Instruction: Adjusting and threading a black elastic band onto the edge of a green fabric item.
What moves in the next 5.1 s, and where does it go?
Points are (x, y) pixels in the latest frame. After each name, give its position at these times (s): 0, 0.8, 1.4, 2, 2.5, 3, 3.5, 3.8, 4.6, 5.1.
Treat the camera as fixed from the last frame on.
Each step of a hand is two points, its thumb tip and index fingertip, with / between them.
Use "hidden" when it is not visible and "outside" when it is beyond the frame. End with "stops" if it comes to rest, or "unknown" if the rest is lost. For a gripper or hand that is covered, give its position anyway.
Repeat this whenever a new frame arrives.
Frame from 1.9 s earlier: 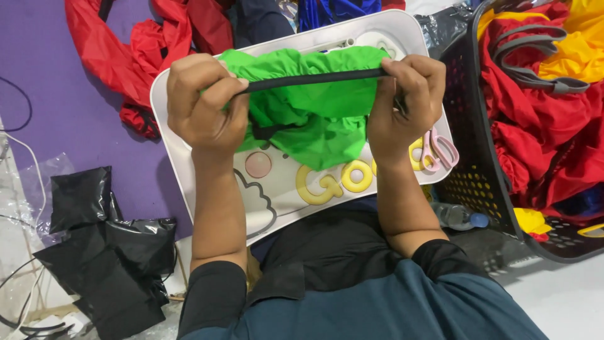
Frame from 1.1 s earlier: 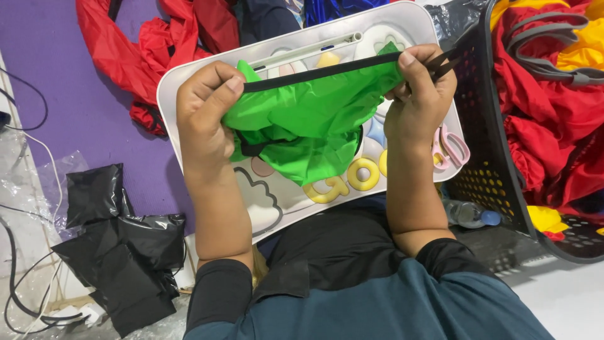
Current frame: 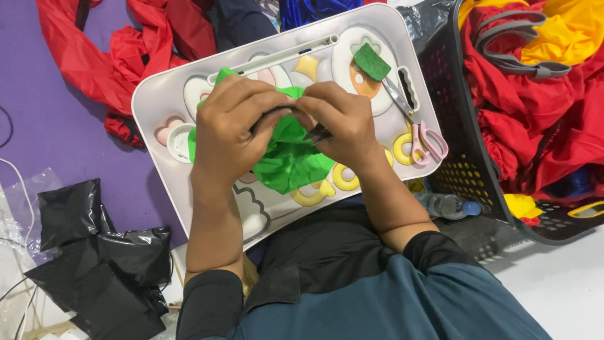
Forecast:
green fabric item with black elastic trim: (286, 151) (278, 101) (283, 105) (289, 121) (291, 137) (300, 150) (303, 149) (293, 144) stops
small black thread snips: (319, 134) (385, 102) (378, 112) (374, 97) (333, 143) (345, 138) (350, 136) (343, 139) (345, 111) (334, 88)
left hand: (285, 113)/(288, 101) (221, 93)/(209, 104) (237, 99)/(216, 101) (251, 116)/(235, 103) (292, 132)/(281, 115) (282, 127)/(292, 108) (296, 121)/(291, 106) (272, 107)/(279, 103) (274, 100)/(281, 98) (280, 103)/(280, 96)
right hand: (295, 111)/(300, 103) (374, 73)/(381, 76) (369, 86)/(377, 87) (355, 74)/(363, 71) (305, 110)/(308, 104) (323, 106)/(330, 100) (328, 103)/(336, 99) (317, 106)/(323, 104) (308, 101)/(311, 97) (314, 105)/(325, 71)

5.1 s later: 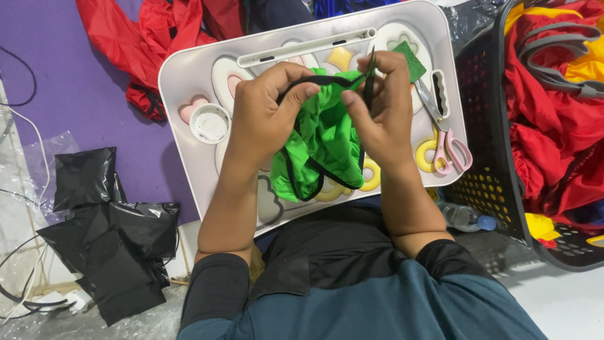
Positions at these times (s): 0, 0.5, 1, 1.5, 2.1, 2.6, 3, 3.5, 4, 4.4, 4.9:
green fabric item with black elastic trim: (321, 135) (316, 137) (315, 135) (317, 135) (322, 138) (327, 134) (321, 135) (324, 134) (324, 140) (325, 149) (327, 140)
small black thread snips: (370, 80) (338, 81) (332, 85) (337, 83) (361, 96) (384, 69) (351, 88) (360, 81) (369, 107) (374, 114) (373, 87)
left hand: (314, 88)/(314, 82) (311, 87)/(307, 74) (299, 92)/(307, 78) (303, 94)/(309, 84) (319, 109)/(327, 90) (318, 100)/(319, 78) (311, 94)/(305, 70) (317, 93)/(317, 72) (328, 97)/(330, 75) (330, 121)/(341, 95) (322, 99)/(323, 84)
right hand: (346, 95)/(364, 61) (337, 99)/(335, 67) (335, 100)/(329, 69) (340, 96)/(338, 71) (342, 101)/(352, 88) (379, 88)/(371, 58) (339, 101)/(351, 74) (358, 92)/(365, 73) (340, 103)/(347, 96) (346, 115)/(347, 107) (357, 103)/(375, 69)

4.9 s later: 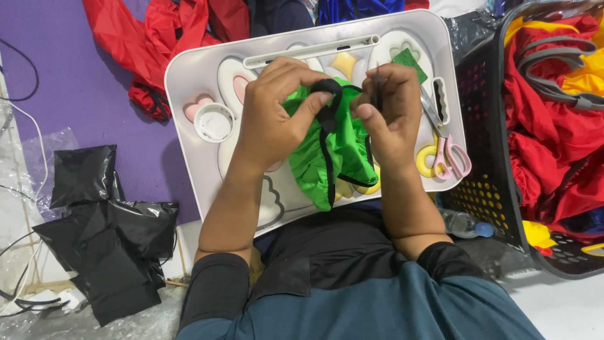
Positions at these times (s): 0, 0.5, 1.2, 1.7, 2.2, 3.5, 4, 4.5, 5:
green fabric item with black elastic trim: (332, 142) (331, 144) (331, 144) (328, 144) (325, 145) (321, 144) (321, 145) (322, 145) (326, 153)
small black thread snips: (377, 92) (353, 99) (365, 94) (353, 101) (349, 99) (360, 91) (344, 97) (345, 97) (375, 120)
left hand: (328, 102)/(329, 87) (324, 99)/(323, 86) (324, 101)/(325, 87) (324, 102)/(326, 88) (325, 100)/(331, 79) (319, 97)/(306, 76) (319, 98)/(315, 81) (320, 98)/(318, 80) (331, 119)/(339, 105)
right hand: (362, 107)/(379, 74) (343, 111)/(350, 87) (362, 106)/(364, 86) (344, 112)/(352, 90) (345, 113)/(351, 94) (354, 102)/(361, 80) (338, 109)/(348, 86) (340, 108)/(347, 88) (342, 121)/(357, 89)

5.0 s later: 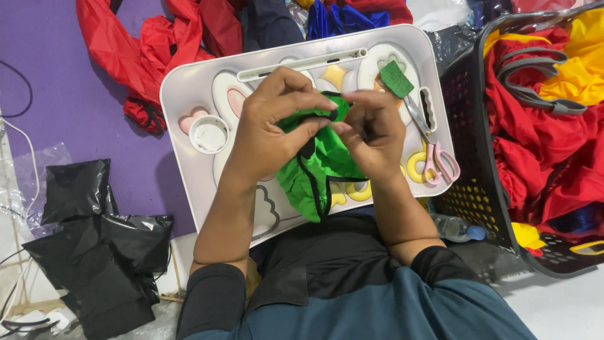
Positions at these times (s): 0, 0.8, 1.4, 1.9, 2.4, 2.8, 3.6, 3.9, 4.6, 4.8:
green fabric item with black elastic trim: (321, 158) (327, 146) (327, 149) (327, 149) (328, 149) (326, 156) (319, 130) (337, 140) stops
small black thread snips: (368, 126) (371, 117) (367, 119) (377, 124) (371, 115) (352, 130) (388, 109) (384, 131) (395, 126) (397, 117)
left hand: (325, 125)/(333, 111) (319, 109)/(320, 98) (325, 118)/(329, 102) (322, 115)/(326, 103) (326, 120)/(329, 108) (324, 118)/(320, 109) (287, 127)/(273, 75) (333, 124)/(333, 109) (330, 116)/(332, 98) (330, 117)/(327, 102)
right hand: (337, 127)/(350, 96) (348, 117)/(370, 110) (328, 144)/(360, 84) (331, 138)/(368, 120) (346, 110)/(343, 98) (331, 125)/(332, 105) (355, 108)/(362, 97) (347, 124)/(370, 110) (370, 118)/(367, 97) (387, 126)/(386, 77)

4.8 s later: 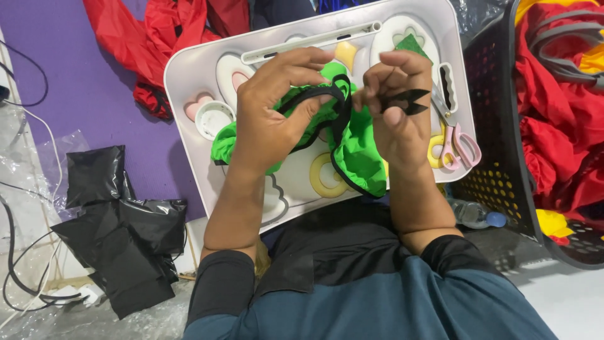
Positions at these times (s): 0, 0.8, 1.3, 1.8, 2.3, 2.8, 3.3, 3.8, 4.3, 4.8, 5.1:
green fabric item with black elastic trim: (332, 127) (320, 131) (320, 130) (321, 128) (318, 129) (316, 134) (315, 131) (318, 129) (325, 128) (322, 113) (315, 115)
small black thread snips: (403, 101) (346, 101) (346, 100) (351, 95) (341, 100) (339, 103) (343, 100) (344, 101) (368, 104) (380, 128) (380, 141)
left hand: (329, 103)/(325, 86) (319, 98)/(310, 87) (321, 105)/(318, 92) (321, 100)/(314, 91) (308, 90)/(294, 83) (312, 92)/(299, 89) (315, 95)/(300, 89) (318, 98)/(307, 92) (319, 110)/(316, 94) (298, 94)/(289, 99) (270, 98)/(261, 110)
right hand: (391, 112)/(391, 56) (343, 114)/(352, 89) (345, 113)/(355, 93) (349, 110)/(357, 89) (336, 112)/(346, 89) (333, 114)/(344, 93) (338, 113)/(350, 94) (339, 116)/(347, 97) (346, 119)/(376, 93) (365, 96)/(367, 98) (365, 101)/(368, 109)

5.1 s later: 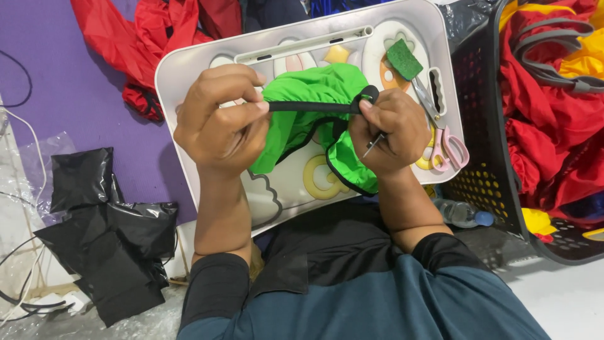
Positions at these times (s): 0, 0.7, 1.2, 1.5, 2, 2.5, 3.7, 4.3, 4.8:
green fabric item with black elastic trim: (311, 115) (310, 118) (309, 117) (309, 126) (298, 125) (305, 122) (303, 114) (299, 116) (270, 106)
small black thread snips: (375, 142) (349, 117) (364, 107) (389, 84) (406, 69) (372, 91) (378, 94) (382, 70) (329, 4)
left hand: (267, 98)/(259, 109) (291, 104)/(282, 109) (301, 102)/(297, 87) (268, 95)/(271, 99) (236, 87)/(244, 102) (271, 106)/(269, 98) (227, 88)/(223, 101) (266, 89)/(261, 77) (218, 82)/(225, 68)
right hand: (360, 103)/(363, 110) (339, 124)/(357, 98) (343, 102)/(349, 92) (364, 91)/(365, 97) (380, 74)/(381, 78) (336, 74)/(339, 71) (385, 47)/(386, 62) (345, 65)/(346, 58) (288, 4)/(288, 6)

